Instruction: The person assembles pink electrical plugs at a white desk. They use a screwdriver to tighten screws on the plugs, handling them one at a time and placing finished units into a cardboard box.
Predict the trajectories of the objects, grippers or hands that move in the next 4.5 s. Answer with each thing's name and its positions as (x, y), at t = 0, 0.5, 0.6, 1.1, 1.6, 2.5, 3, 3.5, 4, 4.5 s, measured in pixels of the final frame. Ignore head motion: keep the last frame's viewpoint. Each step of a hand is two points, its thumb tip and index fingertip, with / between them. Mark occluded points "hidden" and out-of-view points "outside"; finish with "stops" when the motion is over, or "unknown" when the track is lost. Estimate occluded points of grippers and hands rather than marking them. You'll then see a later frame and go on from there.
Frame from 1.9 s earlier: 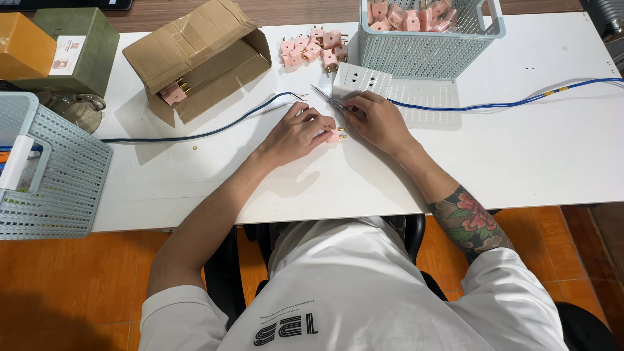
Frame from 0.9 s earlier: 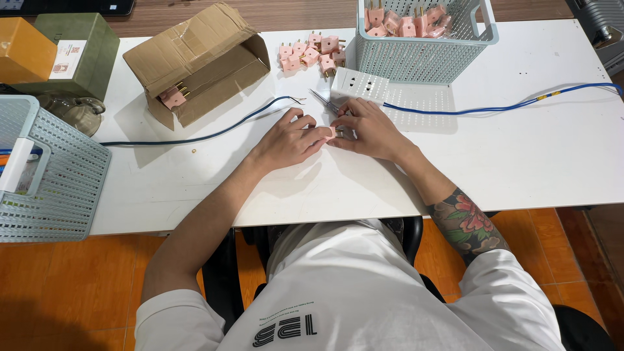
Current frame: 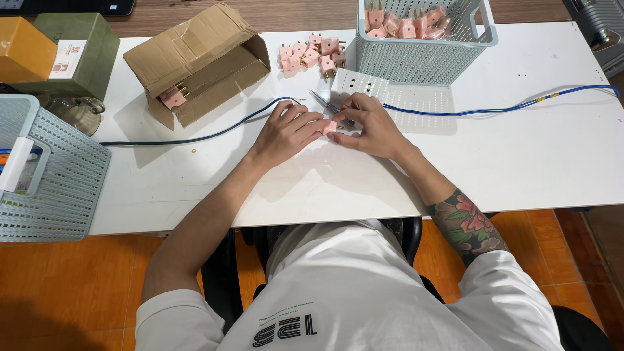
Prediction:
pink two-pin plug: (331, 127) (294, 79) (291, 71) (287, 78) (288, 83) (292, 86) (295, 87) (296, 87) (296, 86) (306, 95)
left hand: (324, 130)/(327, 122) (297, 87)/(292, 74) (293, 78)/(290, 66) (287, 86)/(283, 77) (291, 92)/(285, 83) (295, 94)/(290, 85) (297, 96)/(292, 86) (298, 96)/(293, 86) (297, 96)/(292, 87) (311, 107)/(310, 94)
right hand: (330, 137)/(336, 123) (326, 119)/(326, 114) (319, 124)/(316, 118) (298, 118)/(300, 114) (298, 120)/(301, 115) (302, 119)/(304, 111) (296, 126)/(297, 121) (298, 128)/(297, 124) (303, 124)/(304, 117) (311, 104)/(315, 99)

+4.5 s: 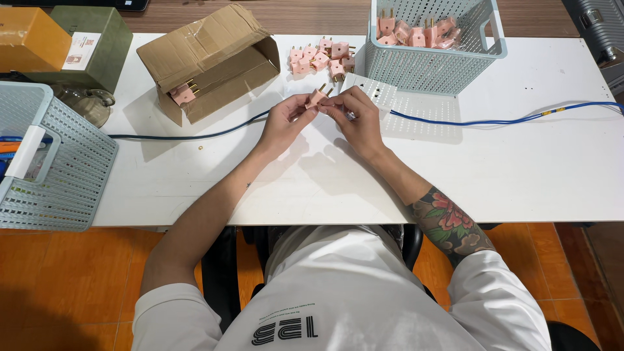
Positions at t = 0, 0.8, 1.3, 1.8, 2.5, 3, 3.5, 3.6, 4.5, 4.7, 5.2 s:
pink two-pin plug: (316, 98) (318, 100) (319, 100) (322, 103) (315, 86) (301, 79) (306, 83) (307, 84) (308, 85) stops
clear-handled screwdriver: (339, 108) (339, 108) (339, 108) (339, 108) (339, 108) (349, 99) (347, 86) (349, 87) (344, 106) stops
left hand: (319, 110)/(319, 98) (323, 114)/(321, 100) (323, 114)/(322, 100) (321, 114)/(320, 101) (316, 96)/(313, 86) (301, 87)/(297, 78) (306, 94)/(301, 85) (307, 94)/(303, 85) stops
right hand: (320, 108)/(324, 103) (323, 105)/(326, 103) (323, 105)/(328, 104) (319, 108)/(333, 98) (346, 126)/(352, 114) (357, 109)/(358, 100) (369, 94)/(360, 84) (361, 97)/(361, 84) (346, 110)/(351, 108) stops

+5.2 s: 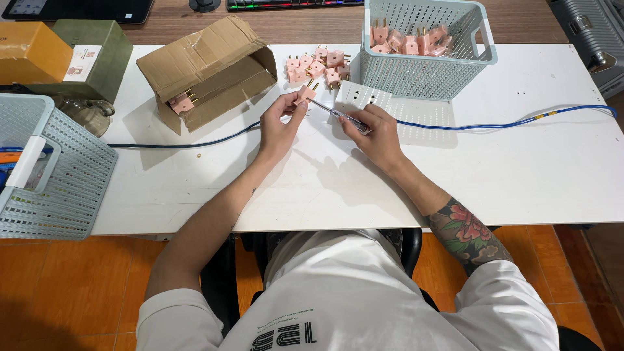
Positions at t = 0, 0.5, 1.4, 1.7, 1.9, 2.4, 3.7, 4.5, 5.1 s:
left hand: (305, 105)/(301, 95) (305, 102)/(305, 95) (304, 106)/(301, 96) (305, 106)/(302, 96) (308, 108)/(303, 98) (312, 109)/(306, 100) stops

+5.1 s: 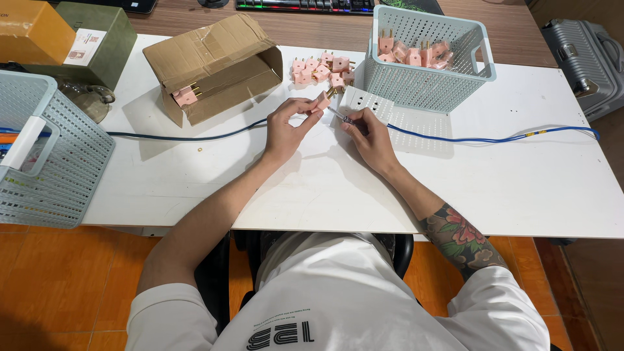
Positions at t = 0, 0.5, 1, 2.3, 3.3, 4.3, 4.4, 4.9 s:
pink two-pin plug: (322, 101) (322, 101) (321, 100) (321, 102) (318, 97) (323, 106) (324, 108) (334, 121)
clear-handled screwdriver: (347, 120) (347, 119) (347, 119) (345, 124) (337, 130) (337, 133) stops
left hand: (321, 113)/(317, 106) (320, 113)/(317, 106) (319, 112)/(315, 104) (318, 113)/(316, 105) (317, 108)/(306, 95) (318, 113)/(313, 100) (319, 115)/(315, 101) (325, 126)/(328, 113)
right hand: (344, 124)/(349, 121) (343, 122)/(348, 122) (344, 122)/(347, 120) (346, 124)/(340, 131) (339, 135)/(337, 126) (336, 138)/(336, 130) (336, 138)/(335, 129) (336, 132)/(340, 107)

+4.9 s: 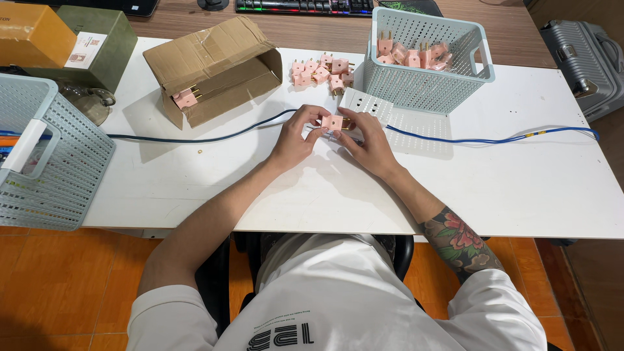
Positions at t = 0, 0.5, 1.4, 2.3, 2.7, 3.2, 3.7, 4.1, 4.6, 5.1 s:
right hand: (335, 134)/(339, 109) (336, 132)/(339, 111) (335, 133)/(338, 115) (334, 135)/(338, 113) (334, 134)/(337, 114) (334, 135)/(333, 123) stops

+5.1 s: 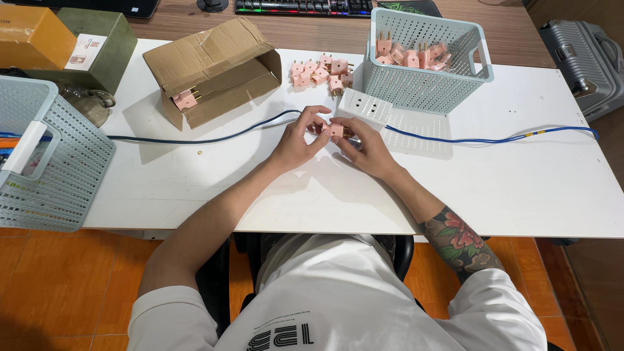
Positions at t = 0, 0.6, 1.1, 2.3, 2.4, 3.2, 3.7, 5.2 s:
left hand: (328, 134)/(328, 112) (329, 134)/(329, 113) (329, 135)/(329, 113) (327, 131)/(327, 111) (329, 133)/(328, 113) (331, 128)/(331, 120) (330, 127)/(329, 121) (261, 119)/(239, 106)
right hand: (333, 138)/(330, 120) (334, 137)/(330, 124) (333, 138)/(332, 117) (331, 141)/(330, 123) (331, 140)/(332, 119) (336, 134)/(338, 120) (337, 135)/(341, 110) (221, 87)/(227, 90)

